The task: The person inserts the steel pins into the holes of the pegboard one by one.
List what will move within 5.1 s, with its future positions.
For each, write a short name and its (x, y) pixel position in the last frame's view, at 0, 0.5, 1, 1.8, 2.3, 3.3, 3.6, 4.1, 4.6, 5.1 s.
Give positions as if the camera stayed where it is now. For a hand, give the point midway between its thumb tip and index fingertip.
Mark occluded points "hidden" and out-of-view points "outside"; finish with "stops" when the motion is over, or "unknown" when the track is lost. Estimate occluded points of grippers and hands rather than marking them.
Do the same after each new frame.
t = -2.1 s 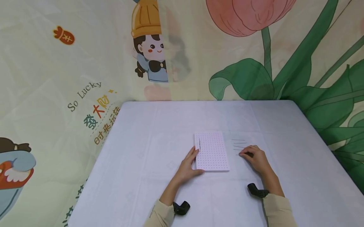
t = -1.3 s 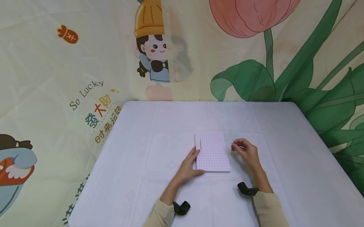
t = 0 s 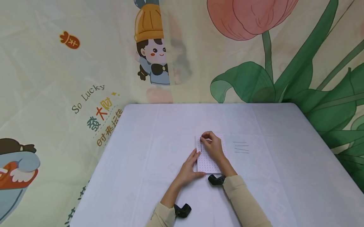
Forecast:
right hand: (200, 137) (200, 138) (199, 140) (199, 141) (200, 141) (229, 138) (237, 147) (241, 154) stops

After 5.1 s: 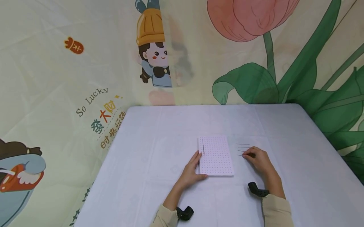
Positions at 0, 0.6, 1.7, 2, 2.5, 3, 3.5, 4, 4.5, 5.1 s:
thin steel pin: (242, 155) (233, 147) (202, 144) stops
right hand: (243, 156) (233, 143) (202, 139) (202, 140) (201, 140) (201, 141) (201, 141) (208, 138) (240, 141) (240, 151)

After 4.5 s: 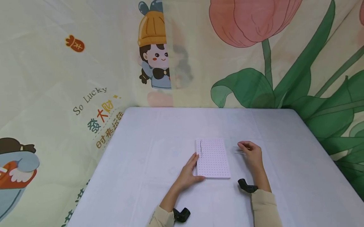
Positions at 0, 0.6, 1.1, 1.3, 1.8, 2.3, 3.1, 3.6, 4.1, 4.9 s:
thin steel pin: (241, 154) (241, 154) (240, 154) (239, 154) (239, 147) (215, 140) (201, 142) stops
right hand: (238, 144) (237, 153) (238, 155) (238, 154) (238, 143) (218, 135) (202, 137) (199, 138) stops

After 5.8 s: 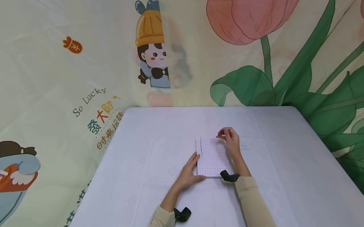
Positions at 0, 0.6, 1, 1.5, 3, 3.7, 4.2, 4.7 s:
thin steel pin: (244, 149) (244, 149) (241, 149) (241, 148) (204, 137) (200, 141) stops
right hand: (222, 130) (240, 146) (239, 149) (239, 149) (203, 133) (200, 136) stops

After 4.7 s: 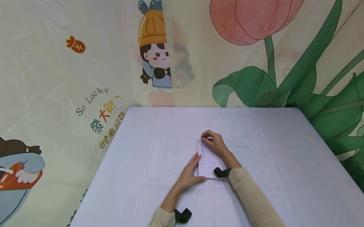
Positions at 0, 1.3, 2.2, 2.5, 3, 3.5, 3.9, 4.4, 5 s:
thin steel pin: (242, 147) (242, 147) (240, 147) (240, 147) (238, 142) (221, 136) (206, 137) (202, 140) (202, 141)
right hand: (201, 138) (237, 135) (238, 146) (238, 147) (236, 142) (219, 133) (206, 133) (202, 133) (201, 134)

